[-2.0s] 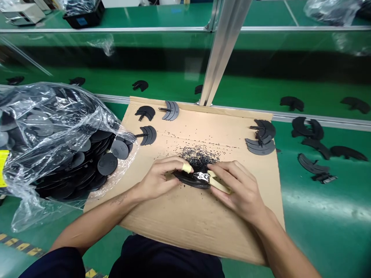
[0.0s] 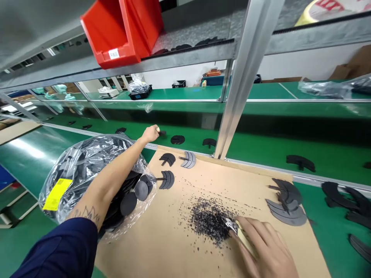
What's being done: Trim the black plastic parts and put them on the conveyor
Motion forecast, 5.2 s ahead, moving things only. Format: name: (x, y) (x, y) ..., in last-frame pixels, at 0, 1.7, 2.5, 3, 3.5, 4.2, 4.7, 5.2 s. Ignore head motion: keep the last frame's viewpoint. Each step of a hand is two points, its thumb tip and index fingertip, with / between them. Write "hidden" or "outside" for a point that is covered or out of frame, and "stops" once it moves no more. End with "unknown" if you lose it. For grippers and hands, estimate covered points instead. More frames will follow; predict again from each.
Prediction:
yellow-handled cutters: (241, 236) (242, 218) (237, 237) (236, 236) (234, 237) (230, 243) (229, 258) (226, 260)
curved black plastic part: (162, 133) hidden (215, 231) (211, 232) (211, 234) (206, 237) (202, 241) (199, 245)
black plastic disc: hidden hidden (202, 218) (198, 226) (199, 227) (198, 232) (195, 237) (193, 242)
right hand: (240, 233)/(234, 219) (220, 223)/(226, 218) (219, 228)/(222, 227) (216, 228)/(222, 230) (215, 231)/(220, 233) (213, 233)/(216, 225) (213, 243)/(212, 246) (213, 245)/(210, 247)

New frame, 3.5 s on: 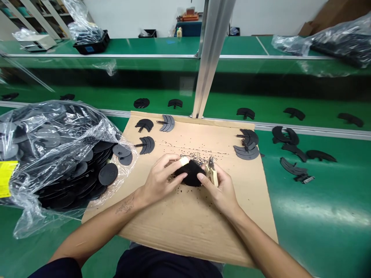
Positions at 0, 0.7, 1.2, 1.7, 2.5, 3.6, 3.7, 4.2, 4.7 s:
yellow-handled cutters: (213, 172) (209, 177) (209, 186) (206, 188) (204, 171) (201, 181) (201, 181) (202, 176) (200, 187)
curved black plastic part: (194, 173) (190, 176) (187, 179) (185, 182) (186, 173) (182, 178) (182, 179) (181, 175) (187, 177)
black plastic disc: (184, 172) (184, 176) (181, 179) (179, 182) (181, 174) (177, 178) (177, 178) (177, 175) (184, 177)
left hand: (185, 171)/(190, 158) (185, 175)/(193, 164) (190, 183)/(193, 170) (189, 184)/(193, 172) (187, 177)/(189, 168) (189, 181)/(187, 174) (189, 182)/(187, 175) (186, 176)/(189, 169) (182, 175)/(187, 173)
right hand: (198, 171)/(202, 173) (196, 174)/(199, 168) (196, 180)/(195, 181) (196, 182)/(194, 182) (207, 169)/(203, 163) (200, 177)/(196, 172) (202, 177)/(197, 174) (204, 175)/(197, 168) (198, 179)/(193, 180)

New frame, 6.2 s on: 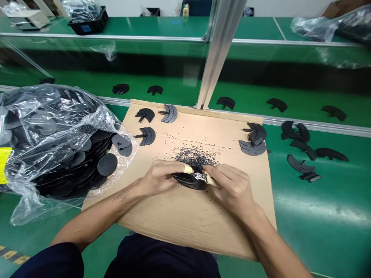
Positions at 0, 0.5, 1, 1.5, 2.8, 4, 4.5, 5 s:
yellow-handled cutters: (206, 179) (209, 169) (213, 167) (215, 167) (217, 174) (221, 170) (216, 171) (219, 174)
curved black plastic part: (189, 181) (196, 173) (154, 106) (142, 87) (117, 85) stops
curved black plastic part: (155, 90) (155, 90) (155, 90) (155, 90) (197, 160) (199, 166) (198, 169) (194, 168)
black plastic disc: (184, 180) (188, 169) hidden hidden hidden hidden hidden hidden
black plastic disc: (119, 141) (119, 141) (119, 141) (119, 141) (126, 139) (194, 166) (188, 168) (189, 169)
left hand: (185, 175)/(192, 172) (184, 169)/(197, 164) (151, 84)/(152, 86) (150, 88)/(147, 86) (121, 142)/(124, 143) (189, 161)/(196, 149) (190, 166)/(193, 152) (191, 168)/(194, 159)
right hand: (210, 171)/(202, 168) (213, 166)/(207, 159) (216, 164)/(210, 156) (218, 164)/(211, 155) (203, 167)/(204, 165) (205, 169)/(202, 161) (201, 169)/(199, 165) (202, 169)/(204, 164)

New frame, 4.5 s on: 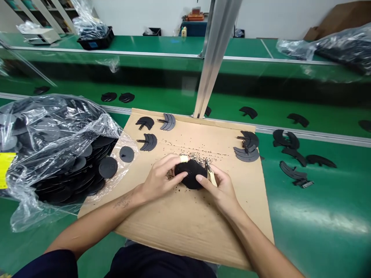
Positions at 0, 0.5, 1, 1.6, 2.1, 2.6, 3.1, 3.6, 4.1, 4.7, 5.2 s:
yellow-handled cutters: (210, 175) (213, 178) (207, 188) (207, 189) (202, 182) (202, 181) (203, 181) (207, 179) (194, 189) (200, 181) (200, 183)
curved black plastic part: (195, 175) (191, 174) (187, 179) (186, 181) (183, 176) (184, 179) (183, 177) (177, 169) (184, 179) (184, 179) (184, 183)
black plastic disc: (184, 172) (185, 173) (181, 178) (181, 181) (178, 175) (179, 178) (178, 176) (172, 168) (180, 179) (180, 178) (180, 182)
left hand: (186, 170)/(189, 157) (187, 172)/(190, 164) (191, 185)/(194, 170) (192, 188)/(194, 174) (186, 178)/(188, 170) (186, 181)/(190, 174) (187, 181)/(188, 173) (183, 167)/(183, 160) (180, 174)/(189, 174) (181, 176)/(187, 173) (182, 179)/(188, 176)
right hand: (196, 173)/(195, 170) (198, 174)/(200, 169) (203, 181)/(195, 179) (198, 183)/(192, 182) (200, 177)/(194, 172) (201, 176)/(196, 170) (204, 175)/(197, 173) (199, 175)/(196, 170) (201, 180)/(193, 180) (205, 176)/(196, 171) (206, 180)/(195, 171)

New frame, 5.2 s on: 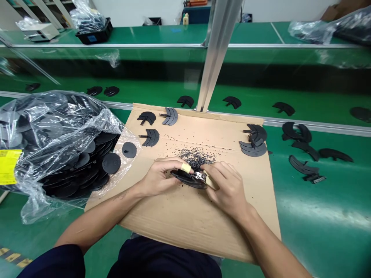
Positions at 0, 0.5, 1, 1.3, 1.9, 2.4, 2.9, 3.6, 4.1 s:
yellow-handled cutters: (204, 178) (204, 181) (207, 173) (216, 167) (221, 165) (222, 169) (224, 170) (226, 167) (215, 172)
curved black plastic part: (188, 178) (190, 183) (198, 177) (176, 138) (150, 112) (131, 92) stops
curved black plastic part: (185, 100) (185, 100) (185, 100) (185, 100) (185, 100) (195, 108) (203, 162) (205, 162) (198, 168)
black plastic disc: (183, 178) (184, 181) (190, 174) (169, 140) hidden hidden hidden hidden hidden
black plastic disc: (129, 150) (129, 150) (129, 150) (129, 150) (129, 150) (129, 150) (128, 148) (181, 148) (186, 165)
left hand: (185, 174)/(192, 172) (190, 180)/(194, 175) (192, 179)/(198, 171) (175, 133)/(172, 138) (169, 97)/(166, 98) (183, 113)/(180, 114) (124, 147)/(127, 150) (180, 141)/(185, 142) (188, 164)/(190, 151)
right hand: (210, 175)/(199, 166) (211, 172)/(202, 173) (214, 170)/(206, 163) (216, 164)/(211, 159) (222, 163)/(216, 154) (216, 162)/(214, 148) (204, 163)/(217, 174) (207, 162)/(218, 171) (197, 170)/(201, 173)

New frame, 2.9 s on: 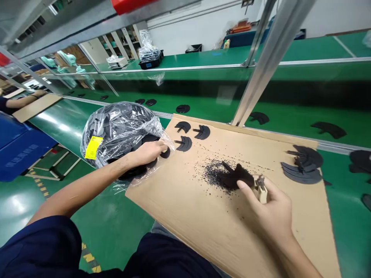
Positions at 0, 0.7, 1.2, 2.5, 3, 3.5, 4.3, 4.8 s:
yellow-handled cutters: (262, 190) (263, 189) (250, 191) (243, 197) (244, 202) (243, 203) (243, 194) (236, 196)
curved black plastic part: (238, 177) (241, 178) (231, 179) (229, 183) (223, 184) (221, 186) (216, 177) (218, 182)
black plastic disc: (165, 152) (215, 160) (219, 177) hidden (217, 186) (215, 188) (210, 179) (212, 184)
left hand: (162, 151)/(164, 154) (215, 153)/(218, 156) (220, 177)/(223, 165) (219, 185)/(231, 178) (225, 191)/(230, 179) (224, 193)/(225, 185) (222, 188)/(223, 178) (224, 193)/(227, 186)
right hand: (239, 178)/(252, 193) (241, 178)/(253, 191) (230, 184)/(232, 189) (231, 190)/(229, 184) (232, 193)/(228, 190) (230, 195)/(227, 191) (238, 189)/(231, 181) (234, 189)/(229, 186)

